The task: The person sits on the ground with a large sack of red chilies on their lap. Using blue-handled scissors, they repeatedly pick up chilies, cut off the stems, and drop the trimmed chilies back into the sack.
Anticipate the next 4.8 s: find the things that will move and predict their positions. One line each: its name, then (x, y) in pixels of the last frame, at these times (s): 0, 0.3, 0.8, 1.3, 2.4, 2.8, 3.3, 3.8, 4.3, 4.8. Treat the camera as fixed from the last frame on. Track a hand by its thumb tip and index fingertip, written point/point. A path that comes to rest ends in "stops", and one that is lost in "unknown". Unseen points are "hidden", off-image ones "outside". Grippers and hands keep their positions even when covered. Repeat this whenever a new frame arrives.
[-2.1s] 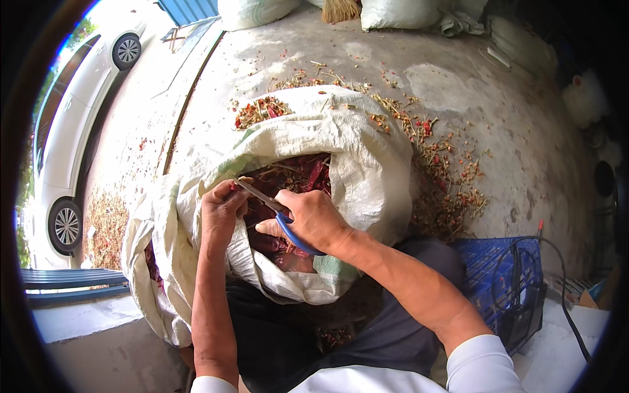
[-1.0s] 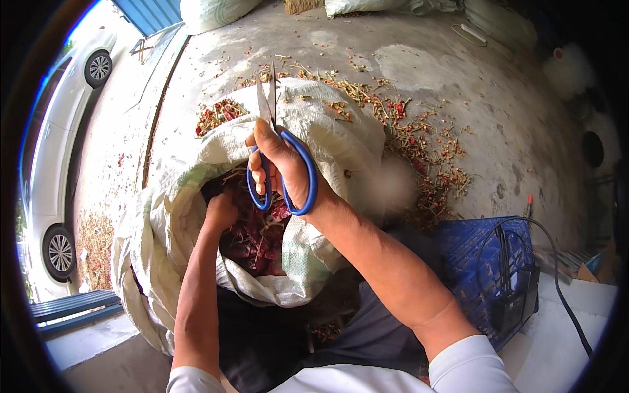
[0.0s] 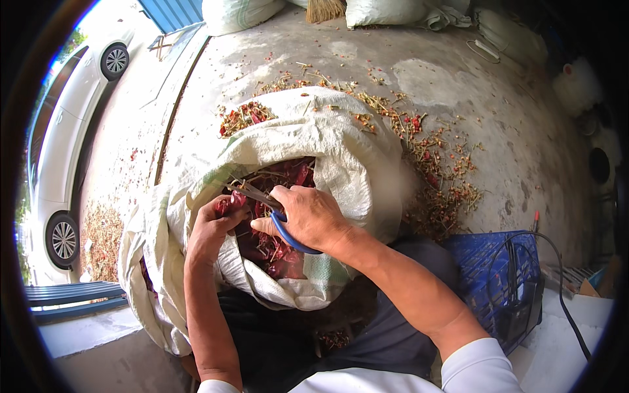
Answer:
blue-handled scissors: (274, 211) (271, 211) (264, 206) (292, 177) (283, 169) (296, 163) (275, 201) (278, 188) (287, 183) (274, 202)
small bunch of dried red chilies: (231, 203) (217, 196) (206, 189) (209, 185) hidden hidden hidden hidden hidden hidden
handful of dried red chilies: hidden hidden hidden hidden hidden (252, 207) (236, 195) (224, 201) (247, 208) (217, 196)
left hand: (242, 210)/(243, 202) (234, 197)/(233, 188) (224, 184)/(222, 179) (223, 185)/(220, 175) (245, 201)/(238, 201) (255, 214)/(252, 201) (243, 195)/(243, 184) (236, 195)/(237, 185) (269, 210)/(268, 192) (229, 189)/(233, 178)
right hand: (257, 226)/(286, 204) (256, 226)/(283, 203) (246, 222)/(273, 205) (294, 158)/(276, 190) (258, 178)/(284, 174) (269, 166)/(295, 171) (258, 218)/(280, 202) (268, 210)/(276, 194) (260, 203)/(269, 196) (256, 214)/(280, 195)

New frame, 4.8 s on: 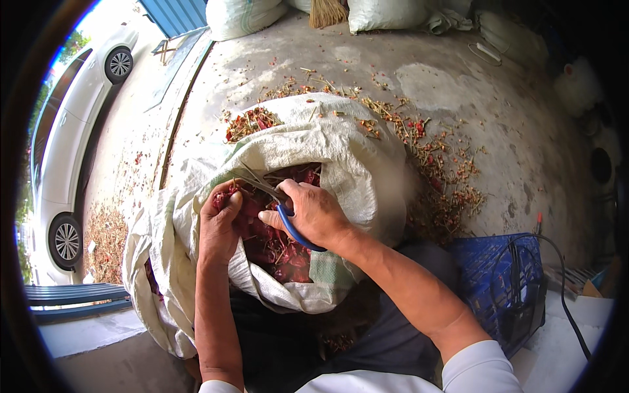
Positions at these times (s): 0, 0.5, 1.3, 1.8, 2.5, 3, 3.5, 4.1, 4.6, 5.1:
blue-handled scissors: (281, 206) (275, 212) (287, 202) (281, 206) (291, 186) (304, 169) (295, 189) (300, 188) (274, 216) (271, 213)
handful of dried red chilies: (225, 199) (225, 199) (229, 195) (227, 200) (232, 193) (234, 197) (237, 201) (257, 206) (211, 192) (214, 191)
left hand: (237, 193)/(241, 182) (239, 192)/(241, 190) (239, 187)/(243, 181) (236, 189)/(242, 189) (235, 176)/(241, 175) (255, 228)/(254, 222) (244, 199)/(243, 191) (268, 220)/(270, 193) (227, 190)/(223, 185) (228, 189)/(228, 184)
right hand: (264, 218)/(287, 199) (261, 225)/(283, 210) (267, 218)/(294, 193) (270, 223)/(290, 197) (265, 195)/(301, 189) (276, 174)/(306, 181) (271, 198)/(299, 193) (281, 187)/(279, 189) (260, 228)/(278, 212) (252, 229)/(268, 222)

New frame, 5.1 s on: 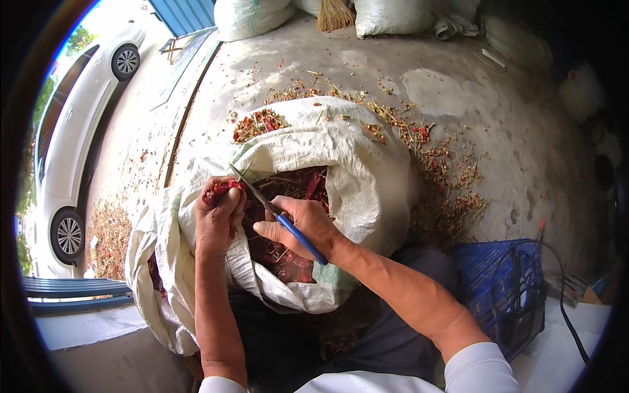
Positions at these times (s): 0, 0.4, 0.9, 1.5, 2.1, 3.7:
blue-handled scissors: (276, 213) (286, 211) (318, 154) (307, 162) (296, 192) (281, 213)
left hand: (235, 189)/(235, 184) (240, 189)/(241, 182) (266, 204)/(256, 200) (267, 223)/(261, 215) (248, 200)/(240, 185) (245, 188)/(241, 181)
right hand: (258, 229)/(274, 222) (275, 202)/(275, 219) (299, 142)/(296, 157) (284, 159)/(289, 171) (275, 203)/(293, 200) (259, 223)/(273, 228)

